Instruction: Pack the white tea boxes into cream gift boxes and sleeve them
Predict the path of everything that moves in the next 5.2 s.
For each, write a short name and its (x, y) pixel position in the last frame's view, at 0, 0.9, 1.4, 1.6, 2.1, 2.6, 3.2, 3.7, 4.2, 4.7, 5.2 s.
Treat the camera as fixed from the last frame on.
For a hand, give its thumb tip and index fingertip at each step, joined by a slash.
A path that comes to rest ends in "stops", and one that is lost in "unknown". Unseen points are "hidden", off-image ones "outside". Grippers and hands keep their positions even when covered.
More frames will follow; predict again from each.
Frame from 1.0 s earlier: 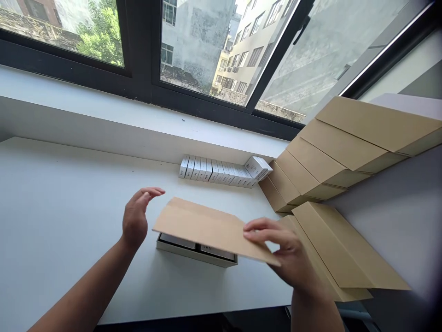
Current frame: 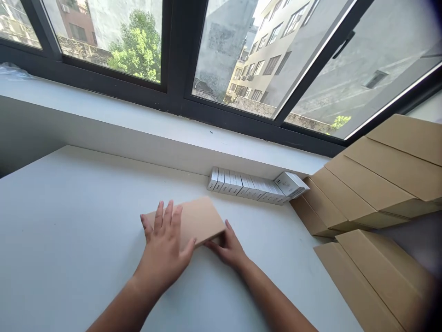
tan gift box with hinged lid: (190, 223) (110, 221) stops
tan gift box with hinged lid: (387, 274) (387, 274) (387, 274) (375, 275) (334, 279) (266, 259) (297, 272) (278, 255) (270, 236) (276, 241) (281, 252)
pair of white tea boxes: (216, 179) (216, 179) (216, 179) (216, 179) (216, 179) (216, 179) (216, 179) (216, 179) (218, 176) (216, 178) (207, 177)
left hand: (193, 234)/(184, 205) (201, 234)/(198, 214) (221, 216)/(212, 201) (217, 216)/(211, 203) (221, 215)/(215, 206) (227, 224)/(217, 232) (247, 218)/(248, 218) (220, 196)/(209, 177) (221, 184)/(222, 176) (220, 184)/(211, 174) (203, 177)/(198, 176)

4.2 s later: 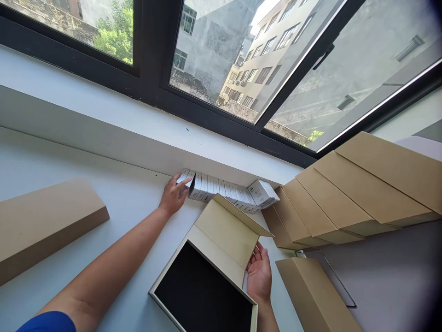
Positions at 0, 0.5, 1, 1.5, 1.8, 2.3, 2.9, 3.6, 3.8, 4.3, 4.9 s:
tan gift box with hinged lid: (211, 272) (210, 274) (211, 275) (205, 281) stops
pair of white tea boxes: (186, 180) (184, 182) (173, 181) (178, 203) (207, 222) (236, 231) (259, 262) (236, 257) (236, 255) (226, 279) (206, 310)
left hand: (187, 190)/(190, 181) (186, 190)/(178, 177) (165, 181)/(162, 178) (171, 198)/(167, 186) (206, 229)/(193, 192) (205, 227)/(199, 194) outside (212, 283)/(213, 208) (235, 315)/(232, 213) (209, 328)/(230, 228) (180, 215)/(174, 195)
right hand: (265, 248)/(255, 239) (270, 251)/(255, 238) (260, 248)/(255, 241) (267, 256)/(268, 248) (219, 265)/(269, 233) (235, 261)/(267, 227) (258, 301)/(236, 244) (225, 291)/(214, 253) (226, 285)/(222, 240) (206, 317)/(230, 259) outside/(208, 293)

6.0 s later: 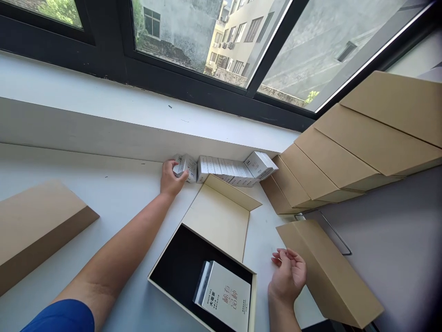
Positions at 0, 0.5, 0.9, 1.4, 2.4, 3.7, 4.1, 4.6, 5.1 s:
pair of white tea boxes: (185, 168) (171, 184) (148, 221) (131, 234) hidden (156, 198) (160, 196) (160, 206) (200, 286)
left hand: (186, 171)/(178, 166) (162, 176)/(158, 168) (155, 200)/(152, 188) (140, 207)/(146, 208) unknown
right hand: (282, 251)/(287, 251) (278, 249)/(280, 249) (270, 245)/(272, 244) (269, 246)/(270, 243) (263, 243)/(265, 242) (261, 243)/(262, 241) (262, 243)/(260, 242) stops

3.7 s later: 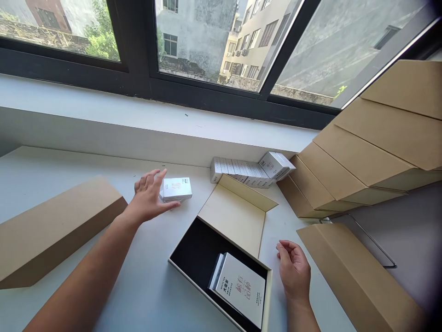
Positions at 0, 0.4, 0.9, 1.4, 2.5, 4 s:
pair of white tea boxes: (176, 189) (178, 189) (178, 193) (210, 254) (209, 250) (192, 256)
left hand: (180, 201)/(169, 170) (172, 206)/(173, 181) (169, 210)/(175, 186) (186, 265)/(209, 244) (225, 262)/(215, 257) (181, 240)/(183, 219)
right hand: (278, 242)/(280, 242) (279, 242)/(278, 242) (277, 242)/(276, 242) (277, 243)/(275, 243) (270, 244)/(269, 244) (261, 203)/(266, 204)

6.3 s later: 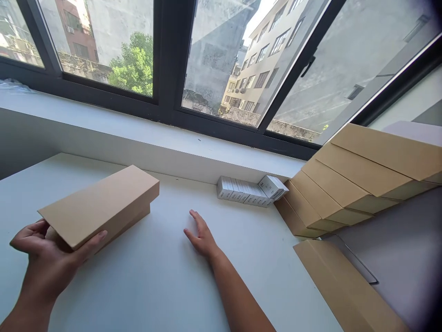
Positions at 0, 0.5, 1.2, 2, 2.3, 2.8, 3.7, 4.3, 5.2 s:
tan gift box with hinged lid: (116, 204) (100, 207) stops
bunch of white tea boxes: (227, 188) (227, 188) (222, 186) (214, 184) (210, 189) (207, 192) (211, 200) (208, 200) (206, 199)
right hand: (186, 230)/(189, 211) (218, 202)/(227, 197) (217, 196)/(221, 193) (215, 196)/(218, 187) (214, 197)/(216, 188) (232, 193)/(229, 195) (222, 193)/(220, 195) (213, 192)/(214, 197) (214, 203)/(216, 190)

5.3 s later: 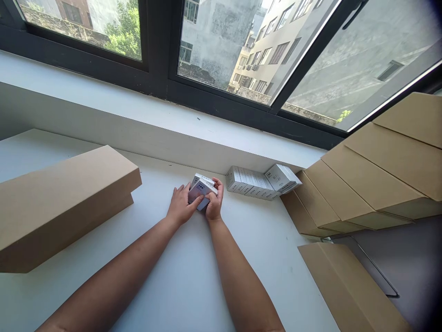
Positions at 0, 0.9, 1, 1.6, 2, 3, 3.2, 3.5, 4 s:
right hand: (208, 195)/(213, 180) (221, 191)/(208, 189) (220, 191)/(210, 190) (223, 181)/(209, 183) (206, 187)/(203, 182) (204, 187)/(199, 181) (202, 189)/(204, 178) (217, 185)/(212, 180) (209, 191)/(207, 179)

